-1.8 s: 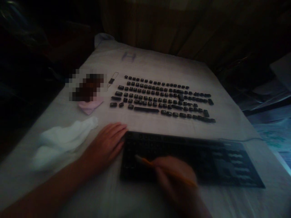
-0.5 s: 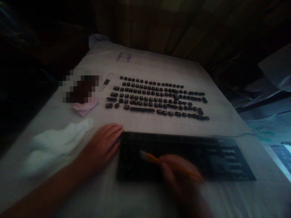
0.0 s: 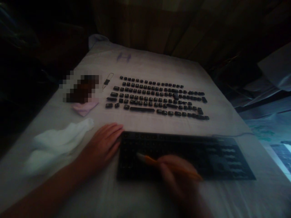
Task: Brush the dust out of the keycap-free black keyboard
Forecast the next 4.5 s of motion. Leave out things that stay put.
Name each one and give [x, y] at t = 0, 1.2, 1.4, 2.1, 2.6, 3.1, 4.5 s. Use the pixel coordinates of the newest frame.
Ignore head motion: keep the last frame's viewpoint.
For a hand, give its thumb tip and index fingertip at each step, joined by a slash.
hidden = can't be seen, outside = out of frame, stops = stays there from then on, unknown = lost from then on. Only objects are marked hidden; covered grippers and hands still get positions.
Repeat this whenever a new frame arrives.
orange-handled brush: [167, 166] [167, 167] [173, 164] [167, 168] [172, 169] [167, 169] [180, 164]
right hand: [164, 161]/[158, 165] [164, 163]/[157, 167] [167, 160]/[159, 160] [161, 164]/[153, 166] [167, 163]/[160, 166] [162, 164]/[154, 167] [171, 160]/[169, 156]

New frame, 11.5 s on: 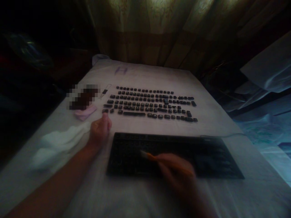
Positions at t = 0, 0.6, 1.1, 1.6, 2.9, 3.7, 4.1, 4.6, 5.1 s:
orange-handled brush: [165, 162] [167, 165] [164, 166] [173, 166] [167, 166] [162, 167] [169, 166] [165, 167] [164, 173]
left hand: [106, 113]/[107, 130] [110, 114]/[109, 133] [112, 116]/[110, 134] [113, 116]/[111, 134] [114, 117]/[111, 135] [116, 118]/[112, 135] [117, 118]/[112, 136] stops
right hand: [161, 161]/[156, 161] [164, 164]/[157, 163] [161, 164]/[153, 164] [167, 162]/[161, 162] [164, 161]/[157, 162] [158, 164]/[153, 165] [164, 163]/[158, 163] [157, 164]/[155, 163] [156, 170]/[152, 168]

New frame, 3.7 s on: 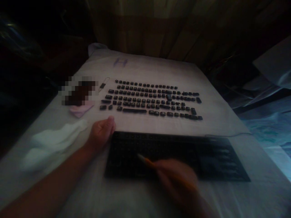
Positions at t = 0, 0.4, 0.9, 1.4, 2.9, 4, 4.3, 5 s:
orange-handled brush: [165, 171] [173, 170] [168, 172] [167, 178] [177, 177] [178, 177] [175, 174] [179, 177]
right hand: [161, 168]/[155, 169] [167, 167]/[160, 167] [160, 168]/[157, 167] [159, 175]/[154, 172] [172, 169]/[167, 176] [171, 168]/[167, 174] [169, 165]/[165, 173] [173, 168]/[168, 175]

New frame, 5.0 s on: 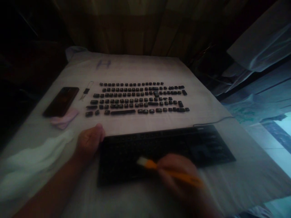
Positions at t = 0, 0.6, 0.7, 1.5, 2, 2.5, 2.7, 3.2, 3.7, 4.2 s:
orange-handled brush: [168, 173] [164, 171] [164, 173] [165, 173] [163, 176] [179, 165] [176, 166] [172, 168] [174, 170] [172, 168]
right hand: [163, 165]/[159, 173] [157, 165]/[154, 172] [156, 167]/[154, 173] [159, 166]/[156, 174] [155, 170]/[152, 175] [170, 160]/[169, 167] [167, 161]/[166, 169] [164, 161]/[163, 170] [167, 163]/[164, 172] [164, 160]/[163, 169]

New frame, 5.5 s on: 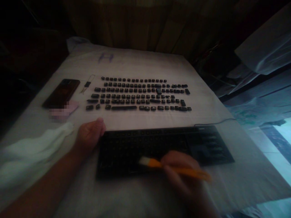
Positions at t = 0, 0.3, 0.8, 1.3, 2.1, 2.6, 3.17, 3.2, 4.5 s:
orange-handled brush: [173, 169] [175, 167] [171, 166] [169, 169] [172, 164] [169, 169] [175, 168] [175, 168] [179, 161]
right hand: [167, 163]/[164, 171] [167, 160]/[166, 169] [164, 158]/[162, 167] [162, 162]/[159, 170] [164, 157]/[161, 166] [161, 162]/[159, 170] [166, 160]/[164, 170] [166, 159]/[164, 169] [171, 156]/[166, 158]

